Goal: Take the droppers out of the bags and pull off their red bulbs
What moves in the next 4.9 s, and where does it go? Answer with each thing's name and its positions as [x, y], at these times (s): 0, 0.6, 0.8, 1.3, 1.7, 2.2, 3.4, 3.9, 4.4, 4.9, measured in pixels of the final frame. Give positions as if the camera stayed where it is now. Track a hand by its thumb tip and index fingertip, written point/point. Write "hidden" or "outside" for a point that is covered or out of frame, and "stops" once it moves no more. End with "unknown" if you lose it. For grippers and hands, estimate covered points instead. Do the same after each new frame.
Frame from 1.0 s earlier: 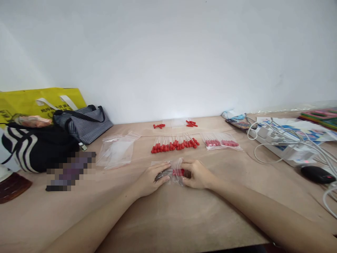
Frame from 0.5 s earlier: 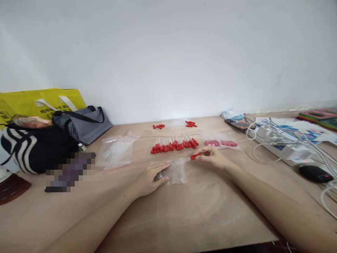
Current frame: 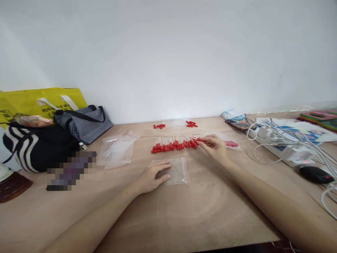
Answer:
clear zip bag: [174, 171] [174, 171] [175, 171] [175, 171] [173, 171] [165, 178] [110, 162] stops
clear zip bag: [231, 143] [231, 143] [231, 143] [231, 143] [231, 143] [231, 143] [231, 134] [182, 169] [168, 176] [169, 180]
small bunch of red-bulb droppers: [199, 140] [187, 140] [187, 142] hidden hidden hidden hidden hidden hidden hidden
left hand: [169, 177]/[172, 166] [169, 177]/[172, 167] [169, 177]/[173, 167] [169, 176]/[172, 167] [169, 177]/[172, 167] [159, 168]/[154, 169] [164, 172]/[166, 166] [159, 164]/[162, 159] [172, 175]/[173, 164] [178, 170]/[185, 169]
right hand: [200, 143]/[200, 141] [187, 143]/[184, 141] [189, 143]/[185, 137] [190, 154]/[187, 149] [186, 182]/[181, 176] [189, 172]/[186, 168] [236, 134]/[237, 135] [194, 151]/[197, 156] [182, 171]/[179, 166] [180, 175]/[178, 164]

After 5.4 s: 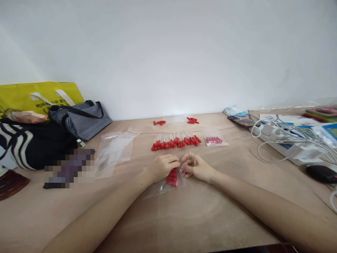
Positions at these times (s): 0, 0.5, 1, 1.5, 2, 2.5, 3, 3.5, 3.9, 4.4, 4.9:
clear zip bag: [168, 181] [167, 182] [168, 184] [170, 176] [169, 175] [169, 175] [169, 176] [171, 176] [171, 179] [171, 175] [171, 174]
left hand: [177, 165]/[179, 170] [176, 166]/[178, 171] [180, 174]/[174, 180] [170, 176]/[174, 164] [165, 184]/[169, 164] [166, 184]/[170, 165] [165, 184]/[169, 166] [169, 183]/[171, 167] [169, 185]/[172, 169] [168, 179]/[170, 166] [168, 177]/[169, 167]
right hand: [180, 171]/[182, 164] [184, 176]/[183, 179] [182, 180]/[186, 182] [188, 178]/[184, 181] [181, 181]/[178, 180] [179, 175]/[175, 174] [178, 190]/[173, 163] [180, 180]/[173, 168] [179, 178]/[173, 175] [181, 173]/[173, 168] [185, 174]/[175, 171]

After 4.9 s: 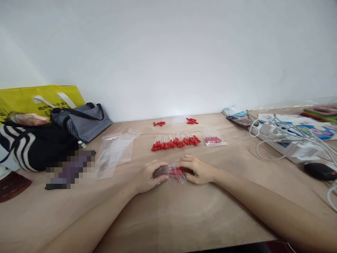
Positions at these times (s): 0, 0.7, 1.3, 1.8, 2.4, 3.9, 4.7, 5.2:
small bunch of red-bulb droppers: [179, 170] [180, 164] [187, 153] [195, 131] [181, 139] [179, 141] hidden hidden
glass dropper with red bulb: hidden [180, 167] [180, 167] [180, 167] [180, 167] [180, 167] [184, 166] [193, 157]
right hand: [185, 173]/[174, 170] [184, 166]/[177, 162] [192, 153]/[189, 150] [196, 136]/[194, 132] [182, 143]/[177, 142] [178, 141]/[177, 141] [187, 168]/[187, 163] [196, 155]/[195, 156]

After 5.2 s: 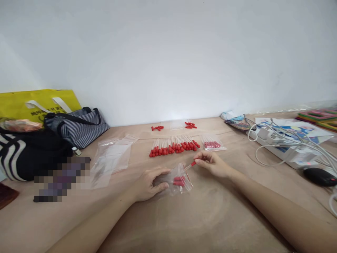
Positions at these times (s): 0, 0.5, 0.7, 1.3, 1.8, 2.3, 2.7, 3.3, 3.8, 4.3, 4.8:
glass dropper with red bulb: [193, 164] [180, 140] [170, 145] hidden hidden hidden hidden hidden hidden hidden hidden
small bunch of red-bulb droppers: [178, 181] [178, 181] [178, 181] [178, 181] [178, 183] [188, 175] [203, 173] [189, 171] [143, 149] [146, 152] [146, 154]
left hand: [168, 185]/[171, 172] [168, 187]/[171, 172] [169, 188]/[172, 172] [169, 188]/[172, 171] [170, 190]/[173, 171] [171, 189]/[175, 172] [169, 191]/[175, 172] [177, 164]/[177, 159] [148, 143]/[144, 144] [156, 147]/[149, 146] [152, 151]/[149, 150]
right hand: [196, 161]/[195, 162] [180, 140]/[183, 141] [168, 146]/[169, 146] [187, 172]/[187, 172] [182, 193]/[176, 185] [188, 184]/[186, 176] [204, 179]/[201, 176] [186, 167]/[188, 171] [188, 167]/[191, 170] [188, 171]/[191, 175] [187, 172]/[191, 176]

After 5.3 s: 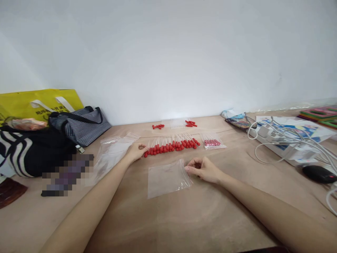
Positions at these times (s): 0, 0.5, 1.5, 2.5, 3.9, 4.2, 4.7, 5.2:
clear zip bag: [169, 179] [175, 178] hidden [108, 166] stops
clear zip bag: [212, 141] [212, 141] [212, 142] [177, 187] [167, 185] stops
left hand: [150, 148]/[147, 149] [174, 187]/[178, 168] unknown
right hand: [184, 169]/[189, 172] [185, 168]/[189, 175] [212, 142]/[219, 142] [184, 180]/[178, 171] [186, 180]/[185, 179] [187, 179]/[185, 183] [187, 180]/[183, 182] [185, 177]/[187, 181]

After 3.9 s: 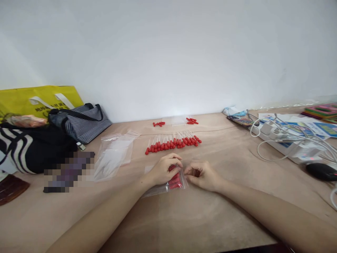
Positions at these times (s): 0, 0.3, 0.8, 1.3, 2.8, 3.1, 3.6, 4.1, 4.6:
clear zip bag: [168, 182] [168, 182] [168, 182] [169, 181] [171, 183] [173, 175] stops
left hand: [179, 168]/[182, 171] [179, 168]/[182, 171] [178, 167]/[182, 170] [176, 165]/[181, 170] [182, 172]/[181, 178] [172, 183]/[176, 166] stops
right hand: [187, 177]/[186, 177] [188, 177]/[186, 180] [188, 177]/[184, 179] [187, 175]/[188, 178] [189, 176]/[187, 180] [192, 180]/[186, 178] [185, 175]/[185, 174] [185, 174]/[180, 173] [184, 175]/[183, 165]

